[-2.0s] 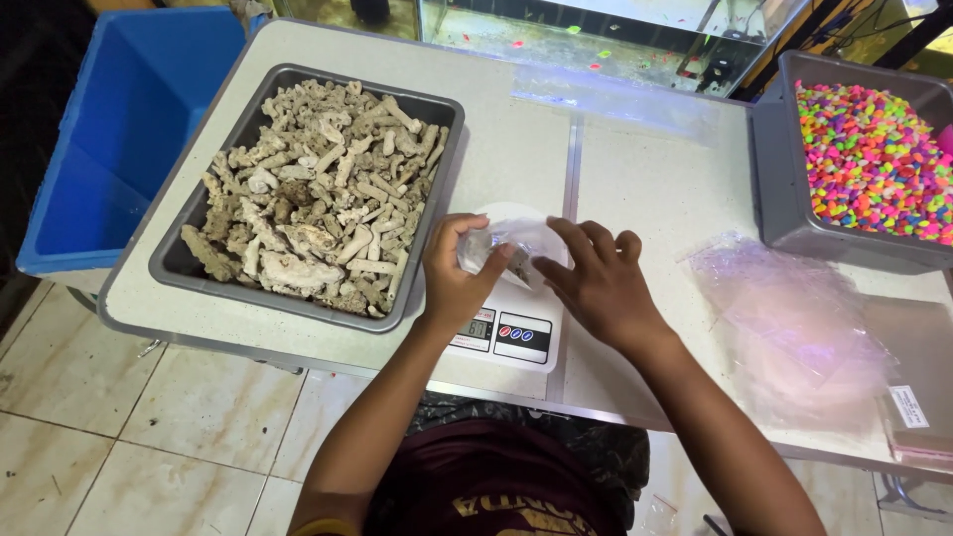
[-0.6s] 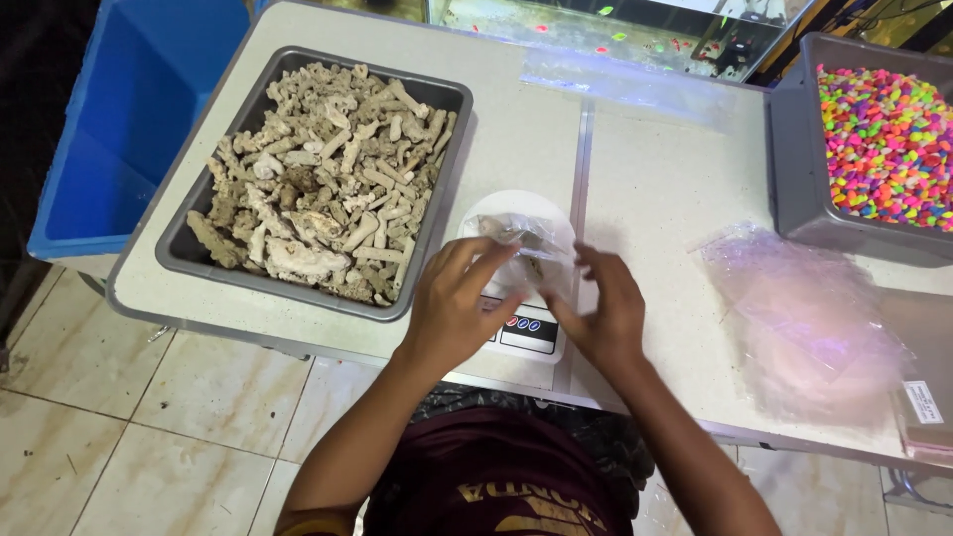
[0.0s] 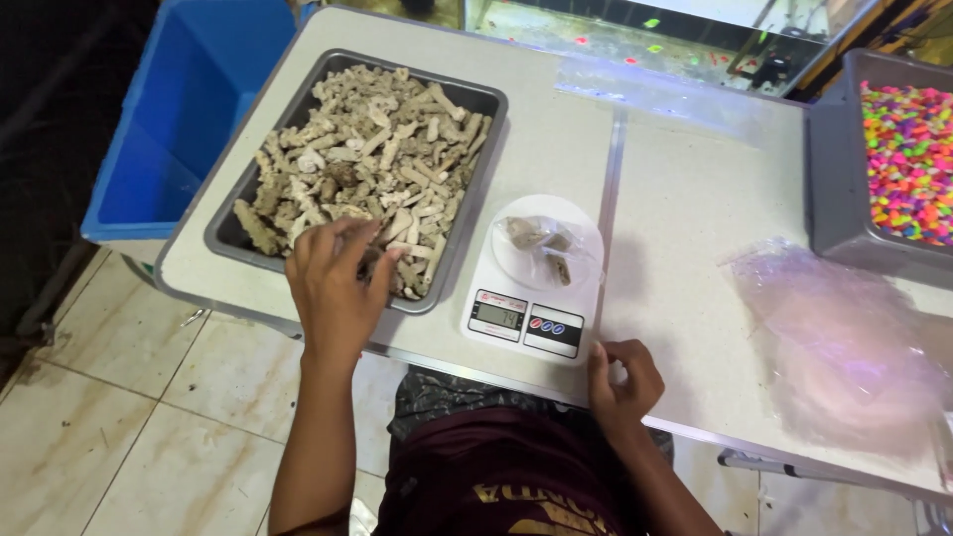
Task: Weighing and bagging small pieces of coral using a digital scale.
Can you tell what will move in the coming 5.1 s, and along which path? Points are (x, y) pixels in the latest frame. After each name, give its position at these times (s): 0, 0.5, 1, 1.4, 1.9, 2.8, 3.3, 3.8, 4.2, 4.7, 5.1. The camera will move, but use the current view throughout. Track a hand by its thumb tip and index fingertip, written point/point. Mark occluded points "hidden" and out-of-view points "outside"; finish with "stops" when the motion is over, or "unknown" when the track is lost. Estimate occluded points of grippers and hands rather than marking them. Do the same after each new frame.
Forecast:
chunky white coral piece: hidden hidden (397, 257) (548, 314) (558, 267) hidden hidden hidden hidden hidden hidden
left hand: (399, 247)/(377, 227) (379, 253)/(366, 236) (393, 260)/(381, 245) (535, 305)/(530, 284) (543, 254)/(540, 250) (544, 264)/(546, 260) (539, 300)/(528, 279) (494, 286)/(499, 276) (415, 252)/(397, 221) (416, 265)/(411, 259) (415, 263)/(411, 243)
right hand: (596, 341)/(595, 349) (611, 347)/(603, 360) (575, 353)/(569, 353) (539, 340)/(552, 318) (560, 277)/(572, 277) (552, 274)/(554, 273) (585, 298)/(588, 300) (615, 300)/(623, 291) (617, 301)/(620, 294) (617, 303)/(617, 302) (620, 303)/(618, 303)

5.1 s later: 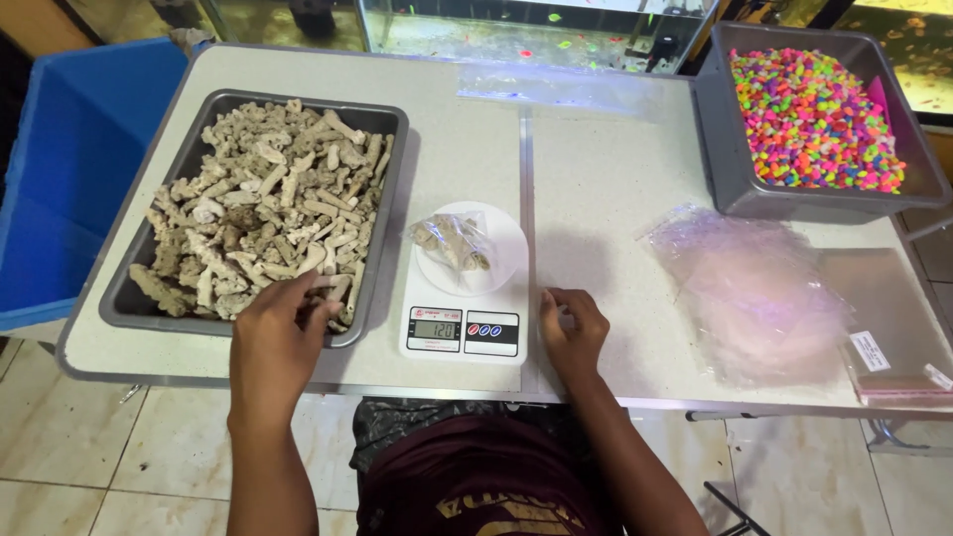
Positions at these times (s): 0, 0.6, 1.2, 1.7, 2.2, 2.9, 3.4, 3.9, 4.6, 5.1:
rough brownish coral piece: hidden hidden (478, 333) (489, 276) hidden hidden hidden hidden hidden hidden
thin pale coral stick: (356, 286) (356, 286) (356, 286) (356, 286) (356, 286) (356, 286) (353, 274) (413, 313) (477, 268) (462, 262)
left hand: (330, 296)/(322, 277) (302, 283)/(304, 272) (453, 320)/(450, 309) (460, 278)/(459, 266) (463, 280)/(460, 270) (350, 295)/(342, 280) (346, 297)/(348, 284) (378, 328)/(391, 325) (442, 296)/(445, 287) (448, 303)/(449, 291)
right hand: (548, 294)/(546, 293) (552, 293)/(552, 292) (479, 348)/(487, 323) (487, 291)/(501, 280) (481, 282)/(470, 267) (557, 296)/(547, 283) (563, 297)/(553, 284) (526, 315)/(520, 298) (493, 283)/(494, 262) (485, 276)/(472, 268)

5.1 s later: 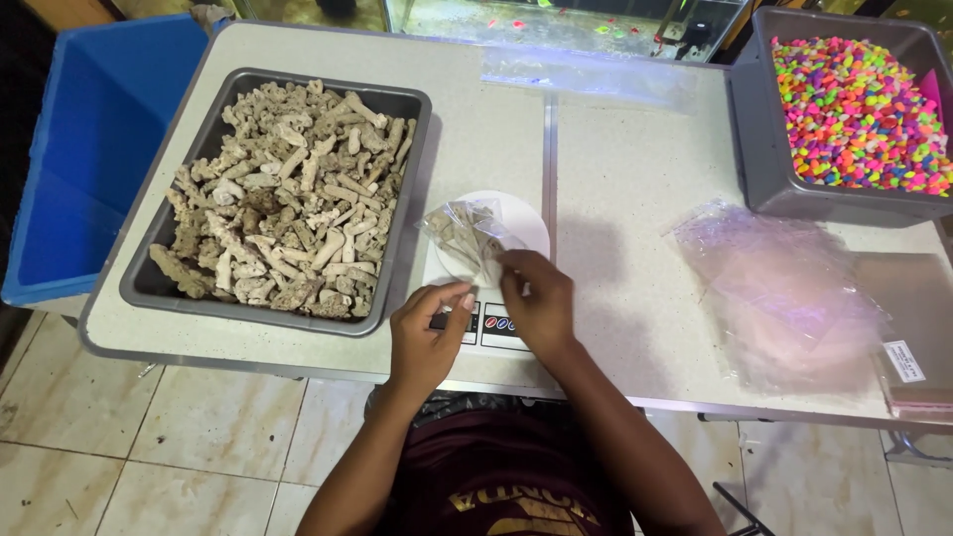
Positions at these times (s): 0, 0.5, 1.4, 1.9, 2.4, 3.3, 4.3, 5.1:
small pale coral nugget: hidden hidden hidden hidden hidden (351, 248) (497, 317) (500, 252)
empty clear plastic bag: hidden (746, 272) (676, 254) stops
left hand: (471, 295)/(473, 283) (465, 289)/(465, 279) (386, 277)/(383, 261) (322, 263)/(317, 245) (346, 274)/(328, 250) (354, 261)/(351, 245) (493, 315)/(489, 305) (481, 260)/(480, 250)
right hand: (508, 268)/(495, 259) (574, 284)/(574, 274) (641, 268)/(676, 242) (665, 273)/(700, 262) (624, 280)/(639, 257) (619, 284)/(627, 274) (493, 340)/(501, 310) (502, 256)/(501, 253)

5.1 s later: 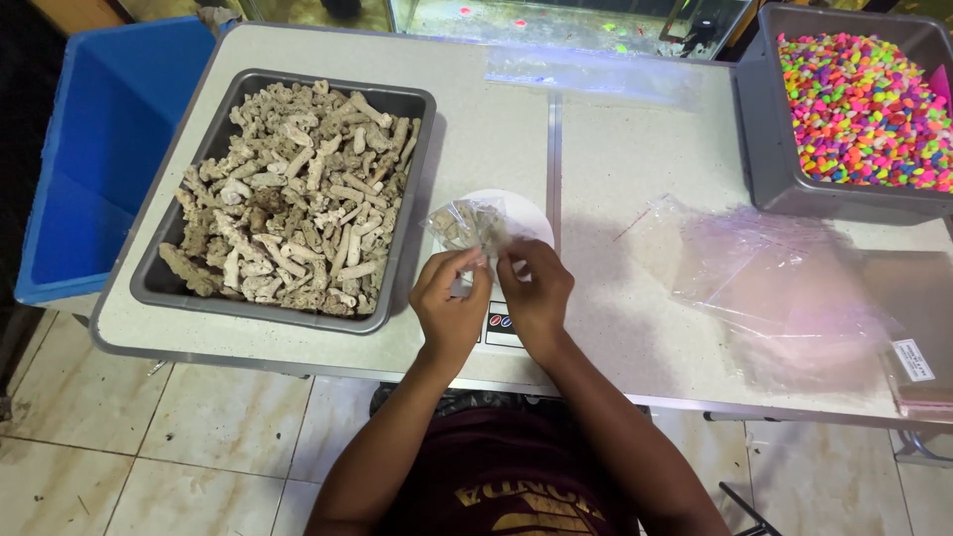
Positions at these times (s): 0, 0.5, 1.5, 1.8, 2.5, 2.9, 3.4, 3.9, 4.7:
short beige coral stick: (357, 271) (357, 271) (356, 269) (355, 268) (489, 314) (528, 285) (489, 250) hidden hidden
left hand: (483, 258)/(482, 248) (485, 254)/(486, 246) (367, 264)/(347, 245) (368, 275)/(353, 263) (480, 319)/(478, 309) (485, 291)/(478, 277) (463, 289)/(461, 276) (396, 262)/(395, 247) (376, 262)/(392, 257)
right hand: (504, 254)/(503, 251) (504, 249)/(504, 248) (613, 270)/(608, 258) (611, 272)/(605, 261) (517, 334)/(521, 297) (542, 290)/(547, 278) (495, 254)/(498, 243) (563, 265)/(558, 255) (586, 270)/(587, 263)

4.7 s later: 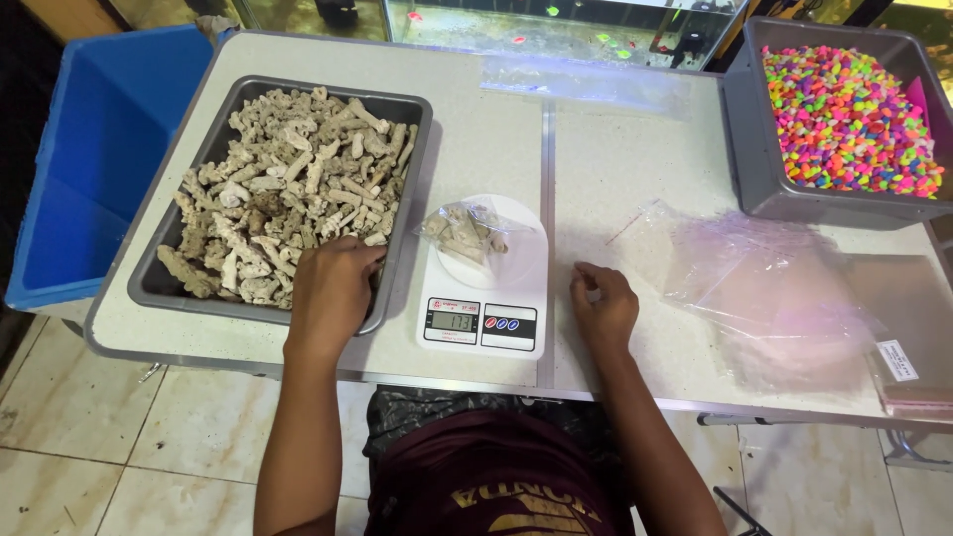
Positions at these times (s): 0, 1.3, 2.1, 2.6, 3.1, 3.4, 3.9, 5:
clear plastic bag of coral pieces: (468, 237) (468, 237) (468, 237) (468, 237) (464, 231) (465, 230) (451, 227) (452, 230)
long tan coral branch: (396, 140) hidden (393, 154) (494, 302) (541, 257) (492, 244) (455, 233) (450, 238)
left hand: (373, 266)/(388, 261) (404, 138)/(392, 132) (370, 136)/(374, 122) (468, 289)/(470, 272) (461, 259)/(453, 239) (458, 257)/(451, 233) (467, 262)/(456, 239) (448, 258)/(435, 243)
right hand: (579, 274)/(580, 267) (578, 277)/(579, 272) (577, 275)/(578, 272) (518, 339)/(524, 309) (563, 282)/(569, 272) (510, 256)/(516, 241) (482, 261)/(477, 250) (497, 243)/(500, 229)

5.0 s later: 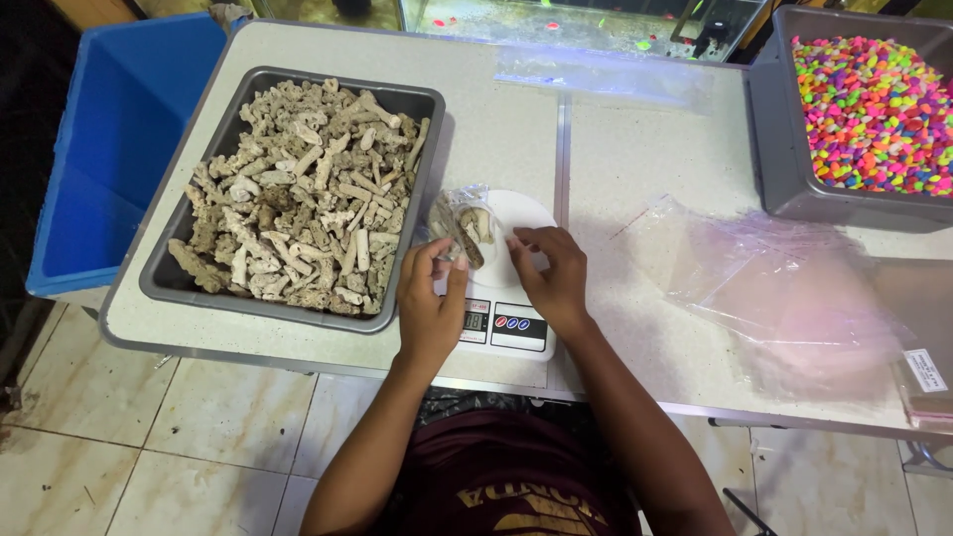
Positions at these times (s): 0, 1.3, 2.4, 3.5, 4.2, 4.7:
clear plastic bag of coral pieces: (466, 229) (538, 255) (521, 240) (516, 238) (630, 143) (638, 125)
left hand: (461, 259)/(448, 242) (521, 260)/(491, 193) (514, 218)/(511, 223) (489, 198)/(492, 202) (605, 117)/(612, 112) (606, 127)/(616, 125)
right hand: (511, 243)/(515, 229) (586, 232)/(579, 200) (528, 229)/(527, 215) (544, 220)/(541, 215) (664, 128)/(665, 125) (666, 137)/(663, 137)

